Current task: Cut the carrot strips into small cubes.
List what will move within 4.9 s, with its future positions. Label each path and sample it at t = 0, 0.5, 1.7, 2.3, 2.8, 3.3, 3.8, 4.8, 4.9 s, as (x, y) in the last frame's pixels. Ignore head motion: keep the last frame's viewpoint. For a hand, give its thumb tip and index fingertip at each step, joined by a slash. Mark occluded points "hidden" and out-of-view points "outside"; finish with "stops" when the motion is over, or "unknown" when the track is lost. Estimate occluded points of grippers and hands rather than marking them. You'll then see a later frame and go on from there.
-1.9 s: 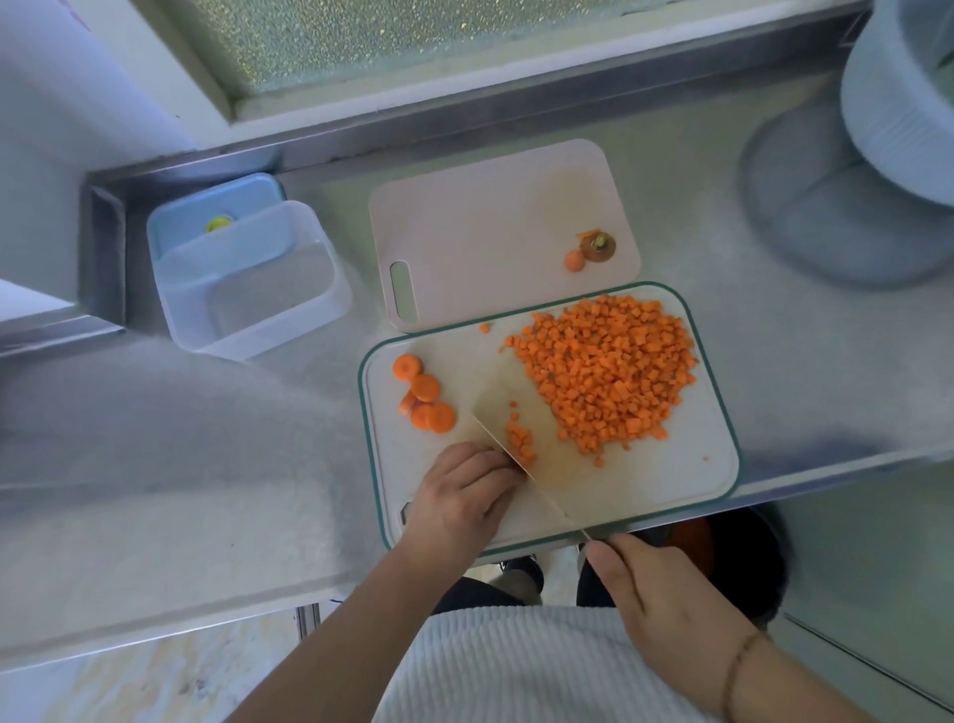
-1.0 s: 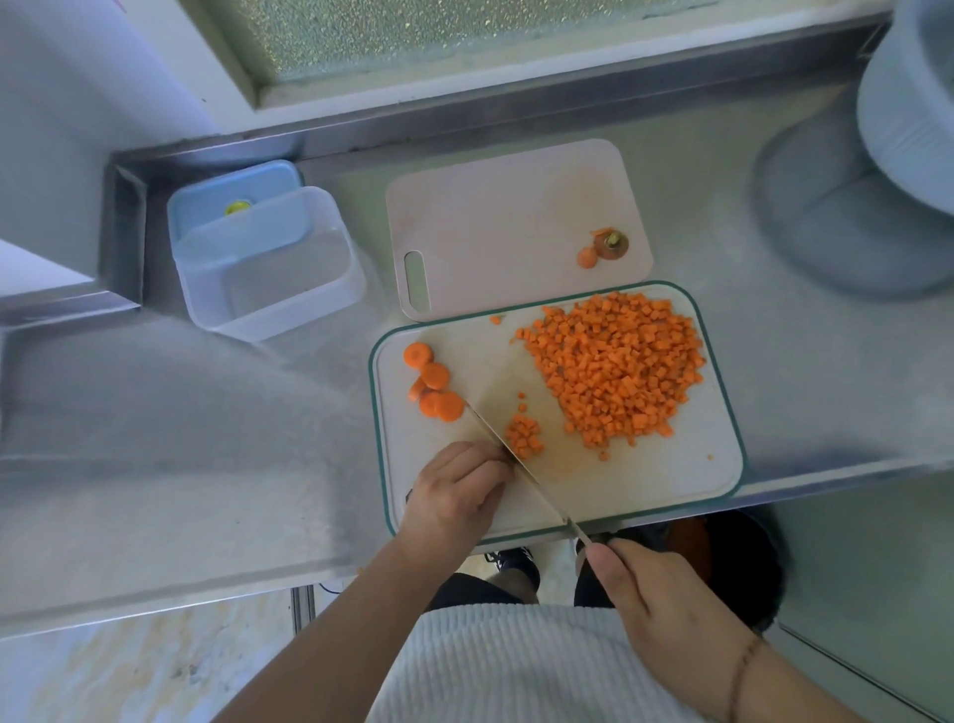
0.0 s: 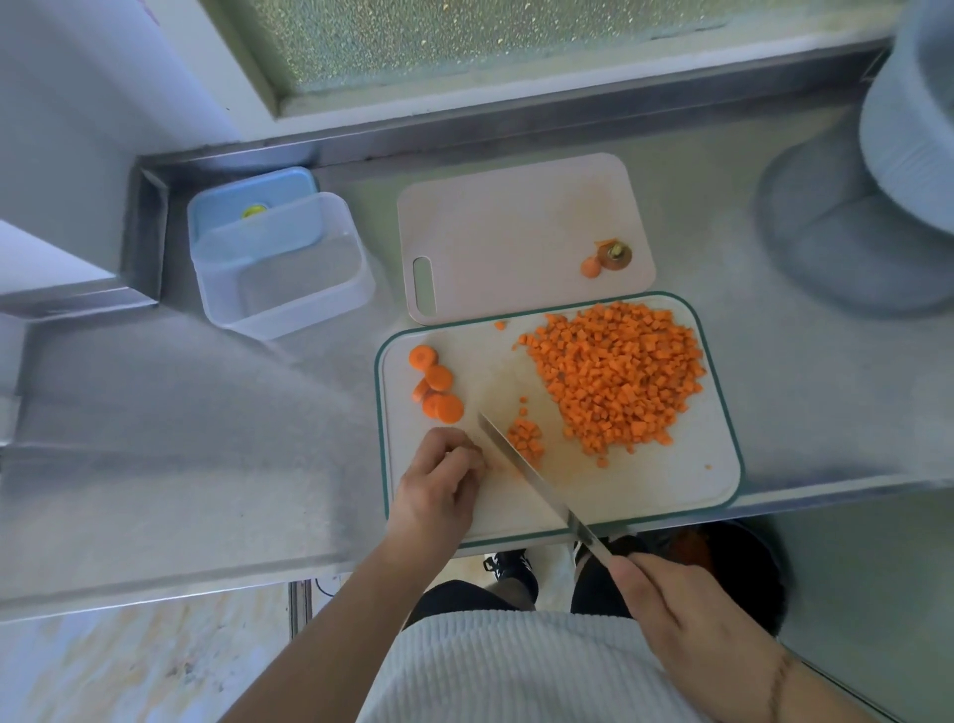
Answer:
cleaver with black handle: (544, 489) (600, 434) (676, 424) (622, 394) (595, 398) (594, 401) (597, 410) (572, 479) (573, 478)
round carrot slice: (422, 356) (422, 356) (422, 356) (422, 356) (424, 359) (426, 362) (477, 399) (533, 441) (534, 440)
left hand: (464, 458)/(469, 465) (464, 451)/(471, 456) (554, 362)/(584, 354) (456, 422)/(434, 371) (439, 374)/(429, 365) (425, 366)/(423, 349) (482, 407)/(474, 383) (534, 454)/(533, 445) (532, 455)/(532, 445)
right hand: (621, 560)/(626, 603) (655, 475)/(671, 530) (739, 490)/(725, 445) (691, 445)/(710, 475) (665, 462)/(686, 484) (664, 464)/(675, 484) (653, 462)/(681, 518) (625, 534)/(596, 548) (637, 545)/(600, 551)

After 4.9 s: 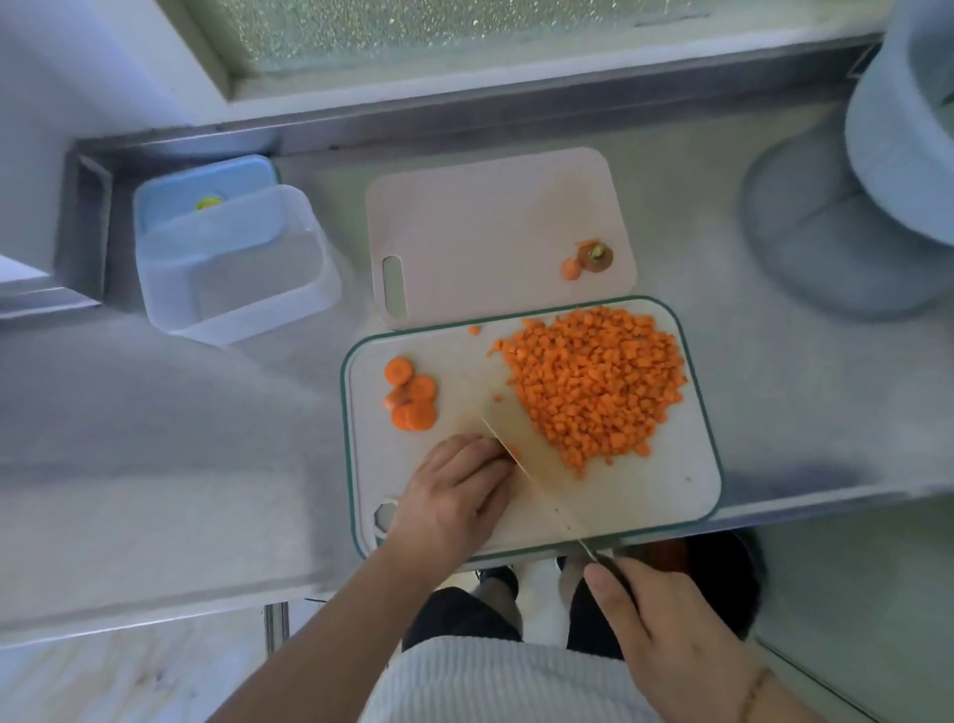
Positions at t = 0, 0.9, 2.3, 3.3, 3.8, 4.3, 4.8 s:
cleaver with black handle: (549, 498) (520, 469) (603, 460) (533, 476) (539, 495) (532, 493) (527, 489)
left hand: (507, 468)/(508, 458) (499, 465)/(498, 463) (493, 449)/(505, 439) (507, 453)/(503, 445) (498, 465)/(504, 455) (497, 460)/(500, 456) (493, 461)/(498, 461)
right hand: (615, 579)/(577, 571) (568, 533)/(558, 567) (657, 543)/(636, 593) (576, 538)/(557, 550) (600, 572)/(585, 580) (594, 564)/(566, 576) (585, 568)/(562, 581)

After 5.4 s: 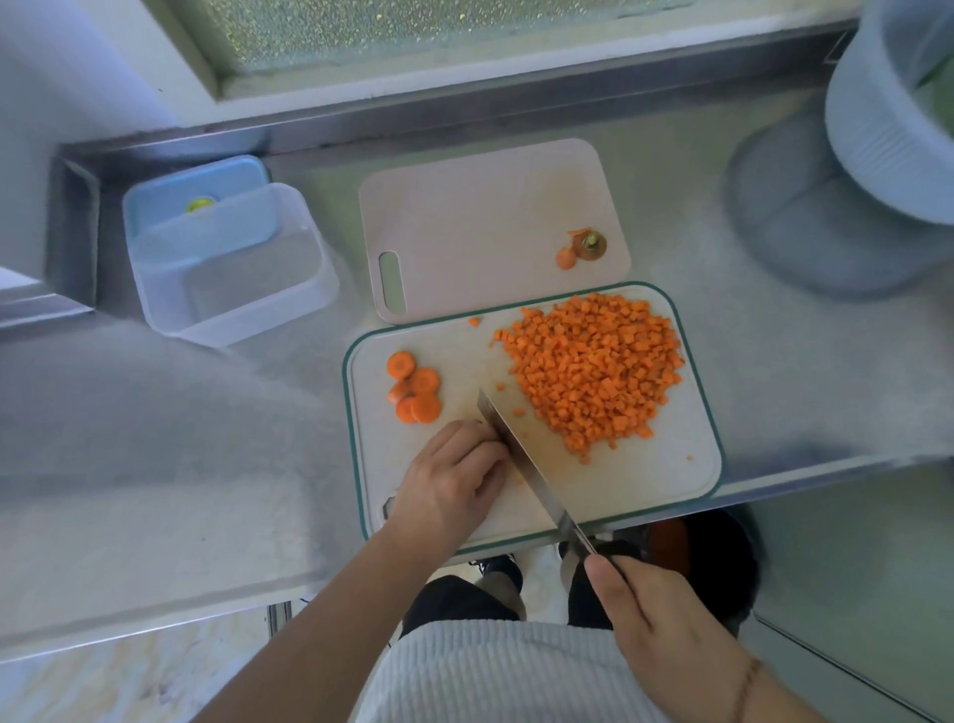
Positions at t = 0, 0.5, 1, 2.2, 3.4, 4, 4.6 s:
cleaver with black handle: (541, 483) (527, 462) (565, 423) (549, 449) (543, 476) (534, 480) (536, 484)
round carrot slice: (400, 364) (400, 364) (400, 364) (505, 442) (502, 441) (515, 436) (507, 444)
left hand: (496, 448)/(500, 450) (473, 444)/(486, 453) (415, 412)/(426, 399) (501, 449)/(497, 432) (496, 448)/(500, 445) (491, 446)/(495, 449) (475, 455)/(489, 445)
right hand: (603, 564)/(585, 589) (579, 528)/(568, 568) (609, 473)/(624, 538) (601, 505)/(621, 562) (616, 542)/(583, 561) (600, 550)/(584, 578) (607, 558)/(590, 568)

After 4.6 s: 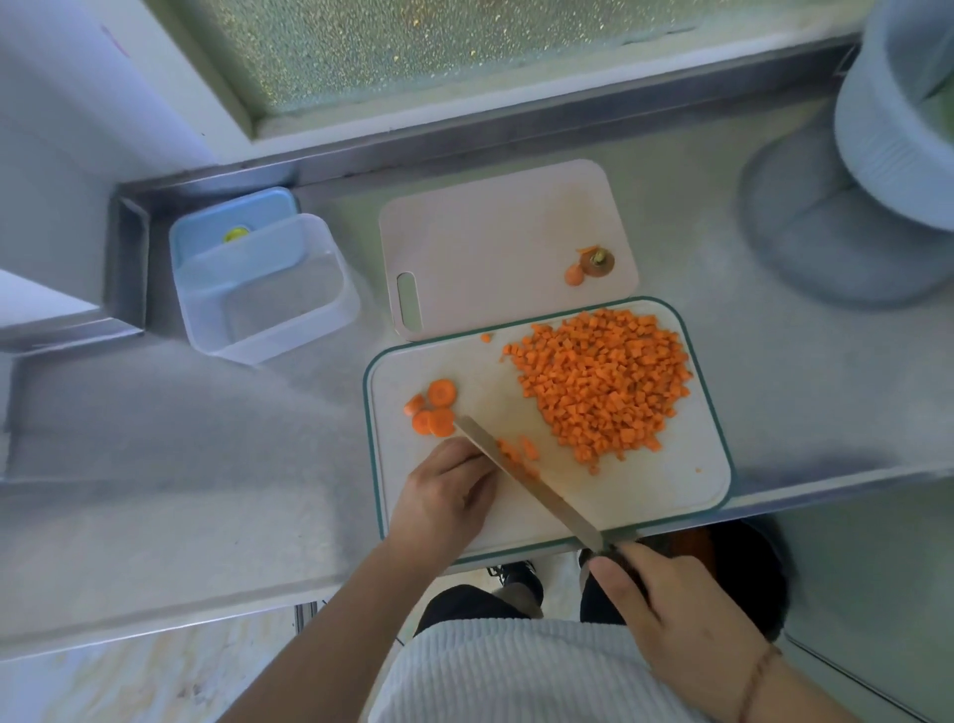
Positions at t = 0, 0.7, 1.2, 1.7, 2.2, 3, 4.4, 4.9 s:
cleaver with black handle: (543, 493) (603, 468) (634, 445) (640, 447) (650, 453) (631, 366) (549, 471) (606, 419)
round carrot slice: (517, 455) (539, 419) hidden hidden hidden (515, 449) (525, 474) (525, 462)
left hand: (486, 466)/(500, 456) (539, 439)/(520, 429) (583, 450)/(553, 432) (576, 434)/(570, 420) (606, 404)/(592, 416) (501, 408)/(507, 409) (527, 466)/(521, 455) (517, 407)/(515, 392)
right hand: (607, 565)/(596, 576) (676, 505)/(663, 496) (729, 491)/(659, 445) (680, 479)/(675, 444) (687, 493)/(682, 448) (680, 408)/(680, 469) (602, 532)/(608, 571) (655, 496)/(664, 550)

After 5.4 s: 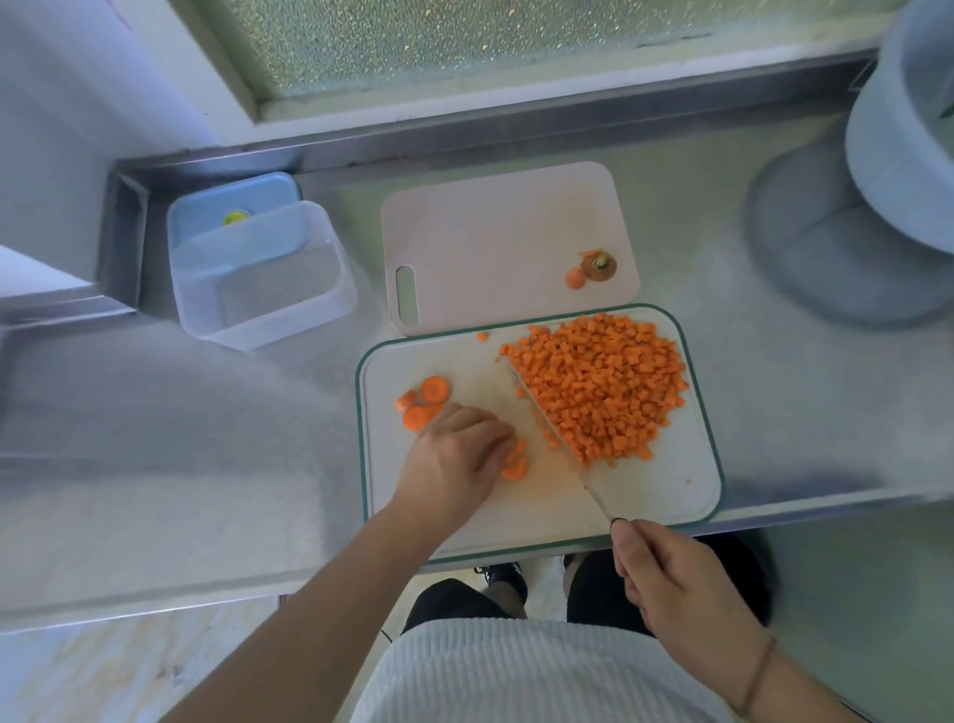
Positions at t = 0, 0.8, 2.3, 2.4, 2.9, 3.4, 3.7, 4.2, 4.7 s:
cleaver with black handle: (569, 455) (543, 483) (515, 461) (523, 472) (512, 474) (520, 503) (511, 494) (566, 447) (622, 458)
round carrot slice: (514, 461) (515, 464) (513, 456) (504, 456) (510, 441) (507, 445) (509, 442) hidden hidden
left hand: (507, 436)/(506, 433) (514, 463)/(511, 451) (503, 466)/(502, 464) (498, 469)/(499, 466) (494, 469)/(496, 465) (487, 473)/(489, 470) (458, 459)/(459, 459) (465, 457)/(467, 447) (555, 419)/(521, 432)
right hand: (618, 528)/(631, 571) (588, 545)/(594, 589) (565, 514)/(557, 565) (576, 537)/(572, 590) (561, 535)/(546, 573) (574, 566)/(566, 603) (567, 569)/(577, 621) (617, 498)/(642, 558) (718, 539)/(649, 460)

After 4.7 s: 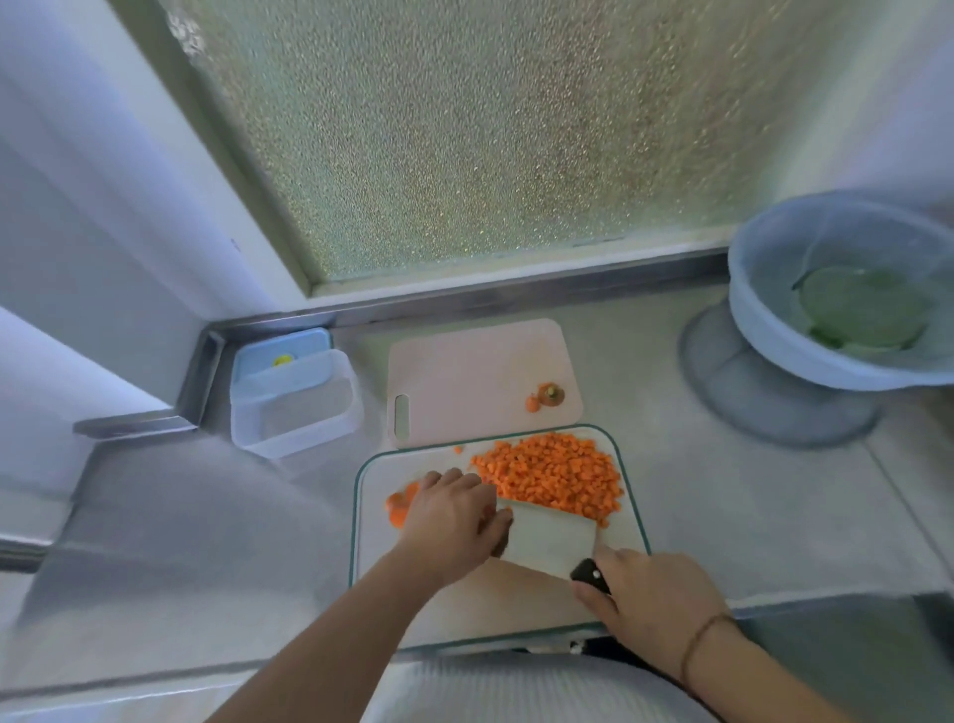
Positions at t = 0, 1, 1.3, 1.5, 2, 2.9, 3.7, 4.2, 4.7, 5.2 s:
cleaver with black handle: (546, 541) (505, 528) (484, 532) (482, 537) (473, 564) (466, 552) (462, 580) (506, 555) (492, 573) (484, 561)
round carrot slice: (419, 486) (424, 475) (435, 493) (444, 506) (466, 540) (464, 544) (457, 546) (460, 549) stops
left hand: (504, 513)/(479, 526) (418, 481)/(427, 467) (461, 532)/(465, 532) (462, 538)/(463, 530) (467, 549)/(468, 548) (461, 553)/(463, 551) (446, 569)/(447, 571) (448, 548)/(459, 542) (461, 555)/(465, 552) (460, 557)/(457, 545)
right hand: (594, 593)/(582, 551) (546, 590)/(573, 582) (507, 579)/(536, 632) (502, 581)/(532, 637) (493, 604)/(498, 630) (487, 595)/(496, 652) (496, 630)/(498, 679) (531, 615)/(556, 673) (519, 622)/(521, 677) (513, 610)/(518, 664)

